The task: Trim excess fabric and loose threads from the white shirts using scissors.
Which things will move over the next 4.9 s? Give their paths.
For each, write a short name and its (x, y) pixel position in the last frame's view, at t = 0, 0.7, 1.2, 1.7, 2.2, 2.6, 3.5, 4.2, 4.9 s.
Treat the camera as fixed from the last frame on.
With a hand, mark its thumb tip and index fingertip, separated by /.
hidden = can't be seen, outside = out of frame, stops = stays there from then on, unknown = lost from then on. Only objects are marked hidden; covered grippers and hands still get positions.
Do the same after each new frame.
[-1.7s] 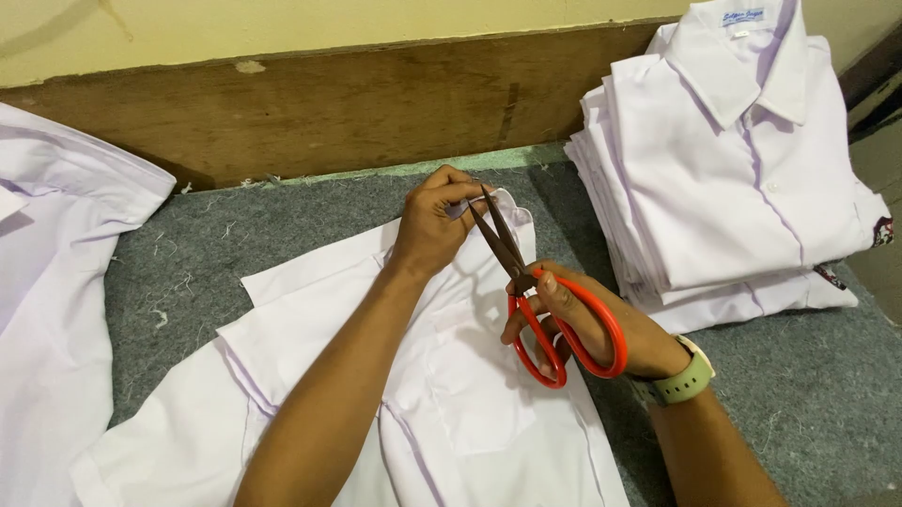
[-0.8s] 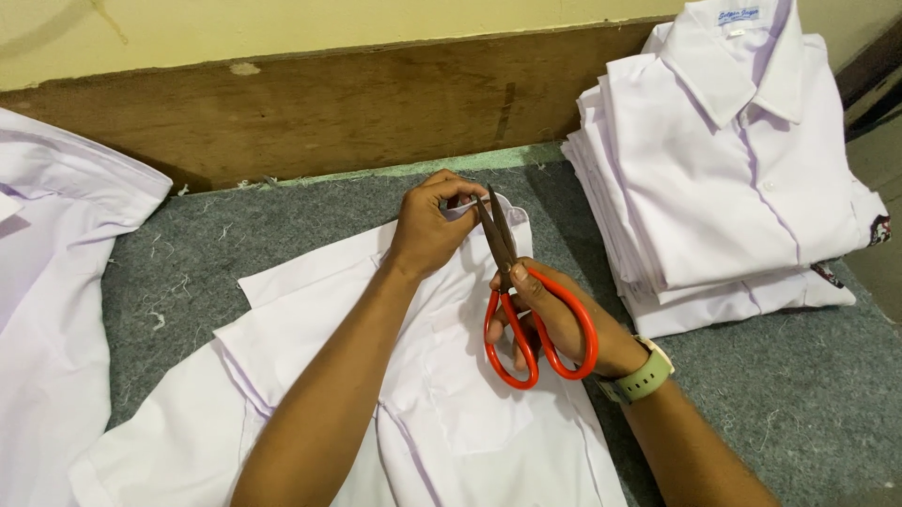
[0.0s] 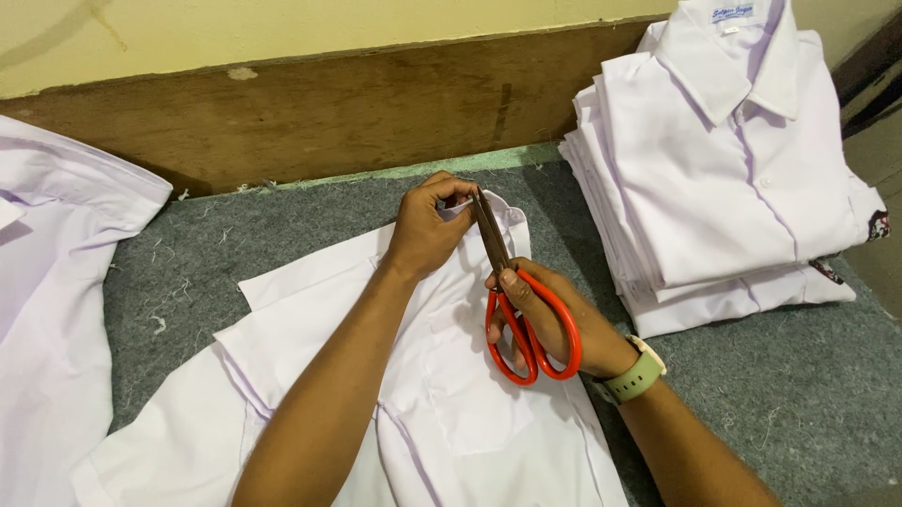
red-handled scissors: (509, 283) (509, 281) (508, 281) (510, 282) (510, 281) (528, 265) (537, 255) stops
left hand: (485, 203)/(483, 195) (483, 202)/(485, 195) (489, 203)/(488, 195) (490, 204)/(489, 194) (487, 204)/(486, 193) (486, 196)/(487, 191) (499, 219)/(490, 190) (505, 208)/(481, 213) (480, 183)/(483, 175)
right hand: (503, 266)/(482, 292) (500, 271)/(484, 298) (496, 273)/(485, 298) (497, 273)/(487, 300) (503, 275)/(492, 299) (528, 254)/(499, 270) (543, 243)/(509, 257) (542, 243)/(507, 257) (537, 250)/(504, 264)

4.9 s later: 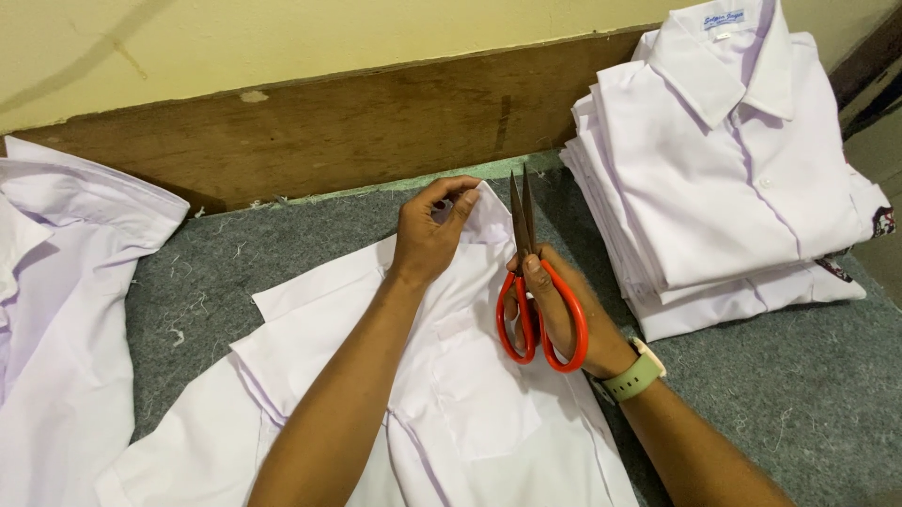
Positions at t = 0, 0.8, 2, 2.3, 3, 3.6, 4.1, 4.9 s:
red-handled scissors: (528, 265) (519, 274) (582, 236) (580, 234) (542, 259) (543, 262) (546, 258) (552, 247)
left hand: (476, 193)/(479, 185) (464, 189)/(472, 193) (521, 265)/(519, 194) (521, 267)/(524, 219) (474, 225)/(474, 190) (478, 215)/(462, 183) stops
right hand: (532, 256)/(501, 270) (525, 262)/(491, 286) (587, 220)/(553, 233) (584, 220)/(552, 234) (530, 277)/(541, 241) (543, 284)/(541, 242) (548, 282)/(545, 240) (544, 267)/(553, 235)

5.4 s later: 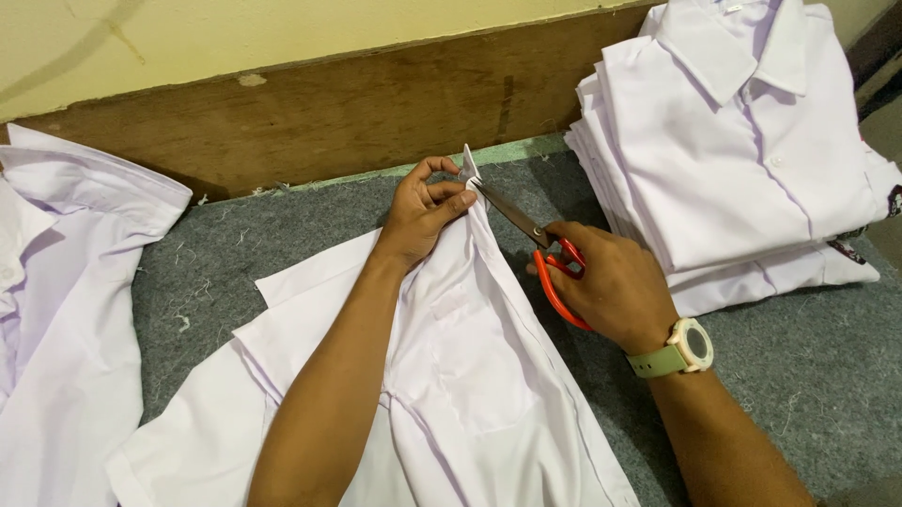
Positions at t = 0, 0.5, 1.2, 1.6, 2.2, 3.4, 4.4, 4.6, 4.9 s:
right hand: (545, 268)/(545, 225) (553, 270)/(548, 226) (556, 273)/(553, 227) (553, 271)/(551, 228) (551, 273)/(547, 228) (546, 273)/(541, 229) (527, 275)/(520, 256) (527, 277)/(527, 243) (532, 264)/(536, 228)

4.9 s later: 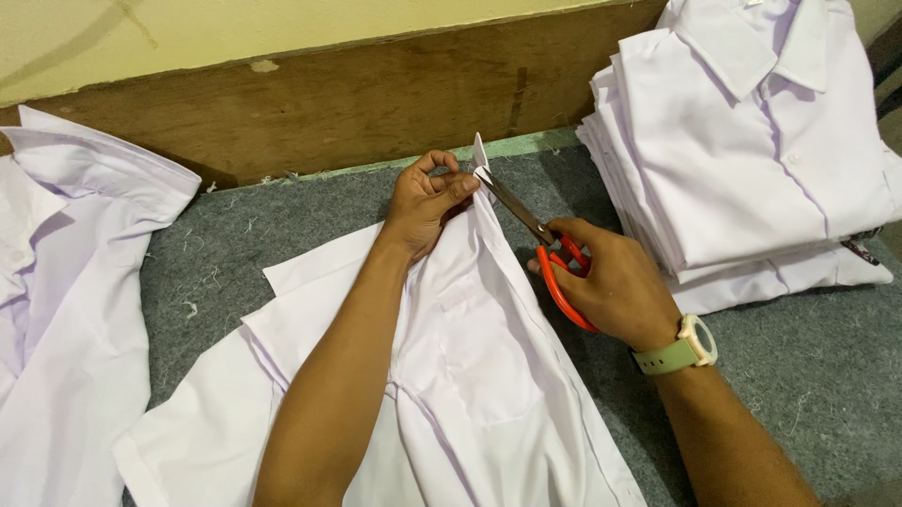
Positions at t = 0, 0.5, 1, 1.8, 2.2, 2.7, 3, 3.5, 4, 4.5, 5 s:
red-handled scissors: (551, 241) (547, 236) (544, 235) (557, 224) (551, 229) (547, 228) (547, 227) (549, 227) (557, 226) (548, 230) (548, 230)
right hand: (540, 260)/(544, 224) (546, 261)/(547, 218) (544, 260)/(547, 219) (550, 242)/(559, 202) (549, 252)/(556, 210) (550, 254)/(551, 212) (550, 255)/(547, 211) (554, 256)/(551, 211) (551, 246)/(555, 203) (550, 255)/(545, 209) (554, 256)/(547, 212)

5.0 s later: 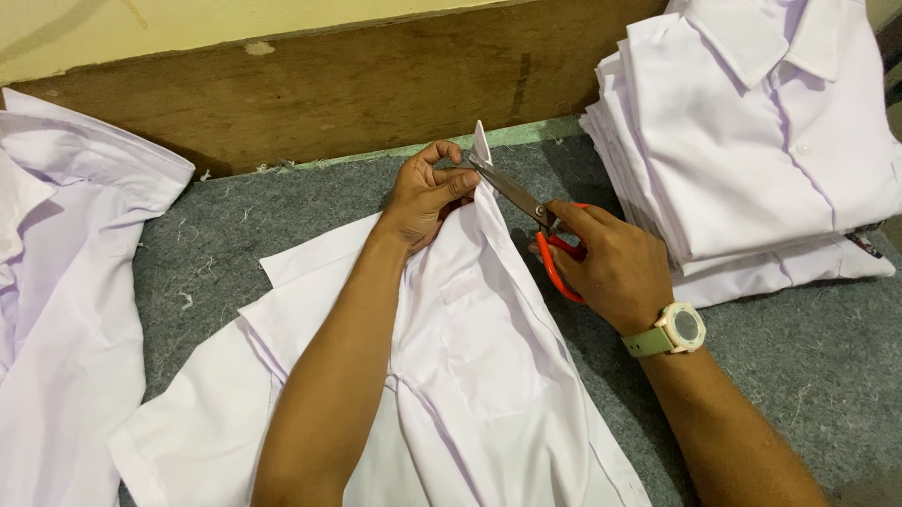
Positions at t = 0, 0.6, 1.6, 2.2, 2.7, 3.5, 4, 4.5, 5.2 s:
red-handled scissors: (550, 223) (551, 221) (570, 211) (564, 217) (561, 226) (578, 204) (577, 207) (562, 210) (575, 198)
white short-sleeved shirt: (420, 366) (420, 366) (422, 366) (425, 369) (427, 368) (428, 367) (428, 367) (414, 391) (404, 401)
left hand: (477, 178)/(457, 162) (478, 179)/(457, 161) (479, 173)/(458, 159) (486, 188)/(495, 176) (479, 169)/(483, 168) (534, 184)/(532, 158) (512, 194)/(522, 162) (428, 182)/(411, 152) (249, 278)/(239, 295)
right hand: (555, 249)/(548, 203) (556, 253)/(549, 204) (556, 229)/(571, 191) (554, 237)/(563, 196) (552, 246)/(555, 205) (556, 221)/(581, 190) (556, 224)/(579, 192) (542, 232)/(562, 194) (560, 242)/(583, 184)

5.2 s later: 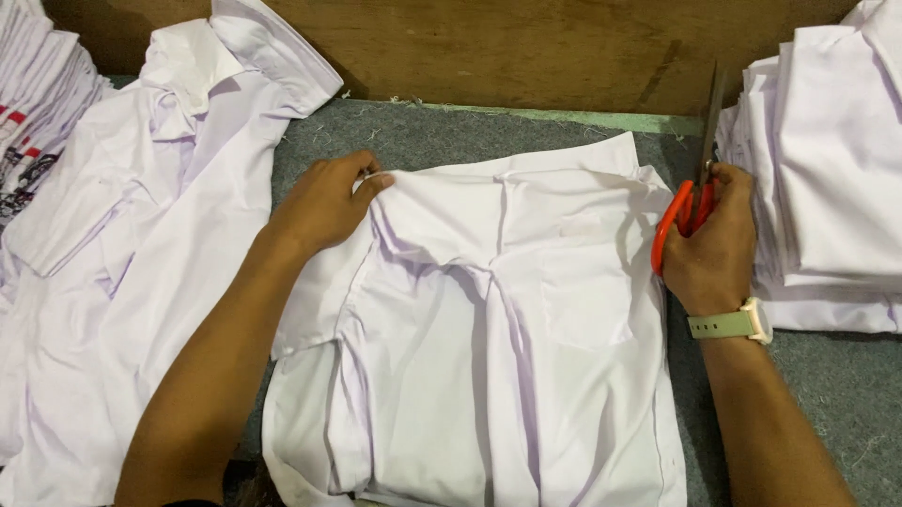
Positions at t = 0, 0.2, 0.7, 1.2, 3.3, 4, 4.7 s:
red-handled scissors: (702, 180) (720, 177) (709, 172) (693, 174) (640, 187) (570, 265) (598, 239)
white short-sleeved shirt: (472, 331) (491, 312) (489, 306) (489, 306) (476, 301) (490, 301) (498, 301)
left hand: (390, 174)/(373, 189) (408, 110)/(389, 121) (405, 83)/(386, 56) (290, 336)/(272, 261) (184, 411)/(189, 371) (384, 496)/(381, 420) (501, 468)/(476, 406)
right hand: (671, 220)/(715, 168) (702, 215)/(739, 160) (675, 199)/(716, 165) (682, 214)/(701, 167) (636, 201)/(645, 177) (542, 323)/(573, 257) (591, 291)/(602, 237)

